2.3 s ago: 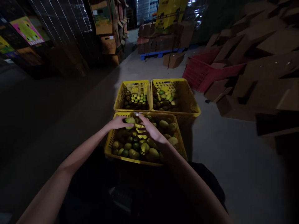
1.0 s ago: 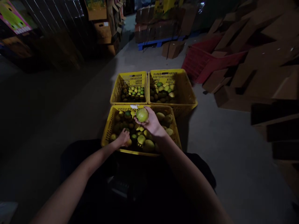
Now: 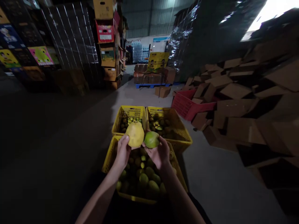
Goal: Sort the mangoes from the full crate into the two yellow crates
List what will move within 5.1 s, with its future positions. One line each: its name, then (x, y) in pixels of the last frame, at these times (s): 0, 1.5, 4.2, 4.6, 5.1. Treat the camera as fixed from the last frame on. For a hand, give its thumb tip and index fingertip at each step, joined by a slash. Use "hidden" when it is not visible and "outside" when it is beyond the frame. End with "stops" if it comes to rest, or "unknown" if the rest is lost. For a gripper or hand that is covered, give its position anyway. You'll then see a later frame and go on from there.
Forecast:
round green mango: (151, 139) (136, 132) (136, 134) (135, 132) (129, 136)
large yellow mango: (135, 134) (118, 131) (122, 133) (120, 135) (118, 136)
left hand: (128, 135)/(132, 133) (125, 136)/(114, 125) (125, 131)/(123, 130) (128, 139)/(120, 129) (110, 126)/(118, 129)
right hand: (157, 136)/(151, 135) (130, 137)/(141, 126) (133, 133)/(134, 133) (130, 139)/(137, 127) (132, 134)/(132, 134)

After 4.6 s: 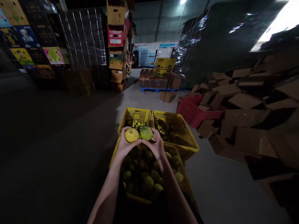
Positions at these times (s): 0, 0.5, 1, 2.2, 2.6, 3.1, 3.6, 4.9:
round green mango: (146, 133) (141, 137) (143, 136) (124, 133) (128, 132) (129, 131) (131, 138) hidden
large yellow mango: (132, 135) (128, 136) (128, 138) (138, 138) (144, 136) (143, 135) (144, 140) (180, 149)
left hand: (140, 140)/(131, 129) (121, 126)/(128, 129) (123, 132)/(130, 130) (128, 131)/(126, 130) (136, 137)/(126, 125) (129, 132)/(126, 128) (127, 131)/(135, 139) unknown
right hand: (141, 140)/(148, 129) (144, 135)/(143, 135) (149, 131)/(143, 132) (132, 143)/(141, 133) (137, 139)/(149, 131) (141, 140)/(145, 130) (149, 133)/(141, 137) (185, 148)/(181, 143)

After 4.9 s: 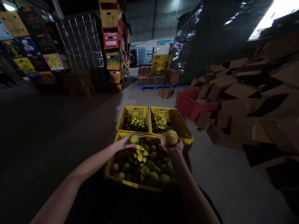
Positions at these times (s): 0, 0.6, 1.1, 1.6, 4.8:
large yellow mango: (171, 138) (158, 150) hidden hidden hidden
right hand: (175, 137)/(172, 133) (164, 144)/(160, 142) unknown

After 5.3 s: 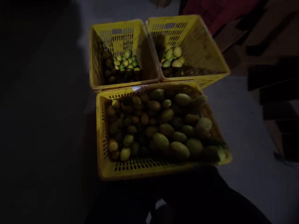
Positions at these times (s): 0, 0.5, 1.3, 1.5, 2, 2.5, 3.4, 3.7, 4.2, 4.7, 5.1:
yellow mango: hidden hidden (241, 78) (257, 81) (207, 94) (180, 102) (185, 94) (185, 96) (185, 99) (175, 99) (175, 98)
light green oval mango: (161, 141) (161, 141) (161, 141) (167, 152) (138, 97) (149, 102) (142, 94) (139, 99) stops

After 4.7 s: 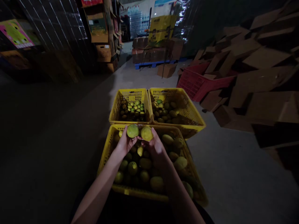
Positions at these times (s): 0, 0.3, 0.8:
yellow mango: (147, 134) (147, 133) (150, 128)
left hand: (127, 124)/(135, 128) (133, 126)/(135, 128) (137, 132)/(131, 124)
right hand: (151, 127)/(143, 133) (148, 128)/(146, 132) (145, 131)/(153, 126)

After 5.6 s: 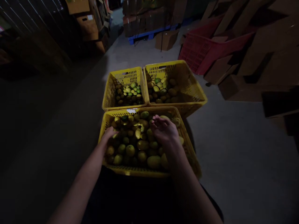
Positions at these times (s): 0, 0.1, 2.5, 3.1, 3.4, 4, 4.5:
yellow-green pointed mango: hidden (120, 125) (141, 106) (141, 110) (141, 112) (146, 107) (144, 105)
right hand: (159, 120)/(160, 115) (152, 120)/(151, 116) (145, 106)/(146, 104) (144, 104)/(142, 105) (142, 105)/(139, 106) (140, 115)/(149, 102) (147, 108)/(149, 102)

